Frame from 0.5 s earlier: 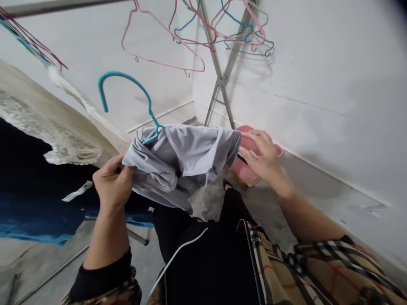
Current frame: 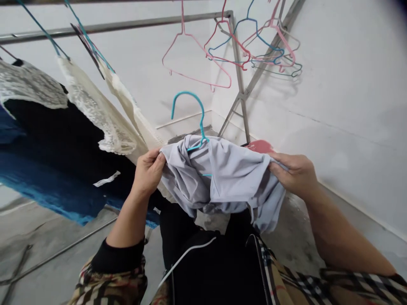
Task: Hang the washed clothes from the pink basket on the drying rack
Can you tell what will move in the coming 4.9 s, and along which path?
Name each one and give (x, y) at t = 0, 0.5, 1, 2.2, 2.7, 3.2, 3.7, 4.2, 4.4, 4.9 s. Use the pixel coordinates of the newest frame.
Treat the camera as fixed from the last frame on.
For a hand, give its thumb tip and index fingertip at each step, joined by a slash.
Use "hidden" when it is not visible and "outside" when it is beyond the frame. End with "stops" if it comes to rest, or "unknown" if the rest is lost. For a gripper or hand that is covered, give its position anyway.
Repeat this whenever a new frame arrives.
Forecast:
light grey hooded jacket: (223, 178) (217, 187) (223, 194) (244, 179) (252, 176) (230, 184) (230, 189) (223, 186) (220, 188) (217, 191)
turquoise hanger: (203, 141) (205, 159) (205, 171) hidden hidden (279, 137) (251, 147) (232, 147) (229, 150) (220, 150)
left hand: (169, 151)/(173, 148) (171, 150)/(172, 137) (198, 177)/(198, 175) (177, 158)/(174, 150) (181, 153)/(181, 154) (168, 144)/(168, 149) (201, 162)/(198, 154) (200, 160)/(200, 154) (198, 162)/(199, 157) (191, 164)/(192, 160)
right hand: (266, 163)/(255, 160) (262, 179)/(251, 174) (268, 185)/(256, 182) unknown

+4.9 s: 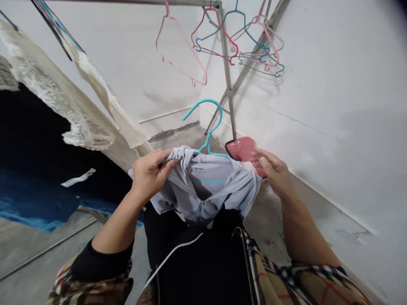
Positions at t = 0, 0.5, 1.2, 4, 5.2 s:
light grey hooded jacket: (203, 186) (210, 175) (144, 87) (146, 95) (146, 95)
turquoise hanger: (207, 145) (197, 114) outside (122, 20) (122, 20)
white top with blue trim: (240, 167) (240, 167) (240, 167) (247, 117) (212, 183)
left hand: (176, 159)/(178, 155) (176, 143)/(170, 131) (168, 161)/(166, 150) (216, 169)/(201, 150) (202, 165)/(201, 170)
right hand: (260, 157)/(253, 149) (262, 159)/(251, 161) outside/(158, 33) outside/(249, 17) (227, 170)/(223, 163)

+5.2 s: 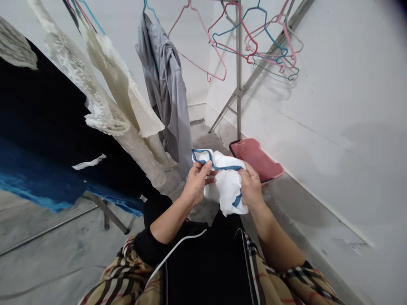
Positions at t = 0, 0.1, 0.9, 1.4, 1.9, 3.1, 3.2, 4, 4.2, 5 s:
white top with blue trim: (226, 178) (227, 186) (219, 180) (211, 174) (208, 191) (195, 185) (195, 185) (199, 186) (196, 177) (207, 185)
light pink hanger: (196, 41) (196, 41) (196, 41) (196, 41) (196, 41) (240, 172) (245, 185) (234, 196) (231, 199) (235, 168)
left hand: (212, 161)/(210, 165) (208, 161)/(207, 171) (200, 147)/(199, 147) (188, 144)/(189, 142) (202, 164)/(202, 165) (191, 158)/(192, 155) (192, 157)/(192, 155) (199, 160)/(197, 160) (216, 173)/(215, 174) (212, 164)/(214, 160)
right hand: (236, 168)/(231, 161) (241, 165)/(236, 160) (239, 173)/(233, 171) (246, 169)/(240, 166) (228, 102)/(228, 96) unknown

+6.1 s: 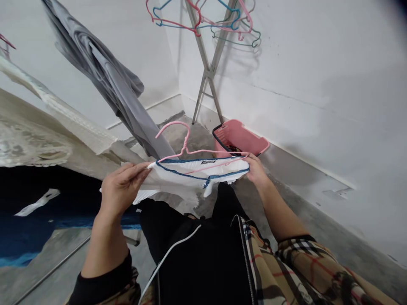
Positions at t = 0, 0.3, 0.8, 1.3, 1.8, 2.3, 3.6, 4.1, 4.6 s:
white top with blue trim: (194, 176) (192, 185) (187, 173) (219, 170) (213, 136) (199, 91) (134, 68) stops
light pink hanger: (188, 158) (190, 161) (184, 154) (179, 124) (159, 101) outside hidden hidden hidden
left hand: (147, 170)/(152, 164) (151, 171)/(154, 164) (149, 166)/(153, 163) (145, 162)/(147, 157) (150, 170)/(152, 164) (154, 169)/(157, 163) (189, 168)/(192, 166) (205, 167)/(207, 166) (205, 166)/(208, 166)
right hand: (241, 158)/(243, 155) (242, 158)/(243, 153) (238, 165)/(235, 159) (271, 131)/(269, 128) (234, 101)/(236, 101) (233, 29)/(238, 23) (221, 115)/(220, 116) unknown

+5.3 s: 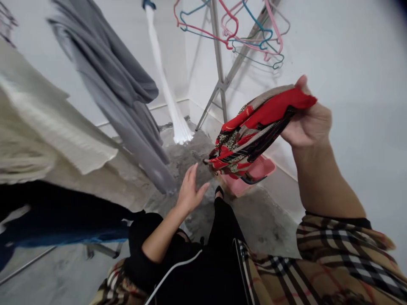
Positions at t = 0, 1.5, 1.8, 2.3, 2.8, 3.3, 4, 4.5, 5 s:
red patterned garment: (254, 131) (250, 206) (214, 221) (193, 224) (204, 230) (200, 231) (213, 230) (211, 233) (207, 234)
left hand: (206, 183)/(198, 165) (212, 196)/(217, 191) (191, 204)/(187, 174) (197, 207)/(188, 165) (189, 192)/(194, 183) (210, 213)/(206, 202) (209, 207)/(212, 200) (214, 214)/(208, 202) (210, 211)/(208, 214)
right hand: (306, 82)/(280, 77) (313, 143)/(304, 129) (252, 184)/(244, 172) (206, 206)/(199, 192) (214, 191)/(208, 177) (214, 198)/(205, 192) (211, 202)/(215, 207) (213, 204)/(217, 208) (211, 200)/(209, 201)

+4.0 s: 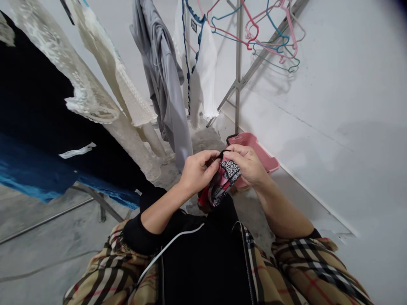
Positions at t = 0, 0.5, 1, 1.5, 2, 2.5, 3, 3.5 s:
red patterned garment: (219, 180) (218, 181) (214, 183) (200, 175) (199, 175) (192, 178) (200, 197) (213, 180)
left hand: (219, 161)/(222, 157) (223, 161)/(219, 156) (221, 157)/(218, 165) (176, 133)/(180, 138) (156, 128)/(161, 135) (151, 129)/(156, 136) (208, 158)/(207, 165) (198, 168)/(206, 163)
right hand: (222, 153)/(224, 160) (223, 155)/(225, 162) (222, 156)/(219, 159) (231, 177)/(227, 174) (237, 172)/(234, 170) (232, 182)/(226, 187) (219, 188)/(213, 167) (226, 152)/(222, 151)

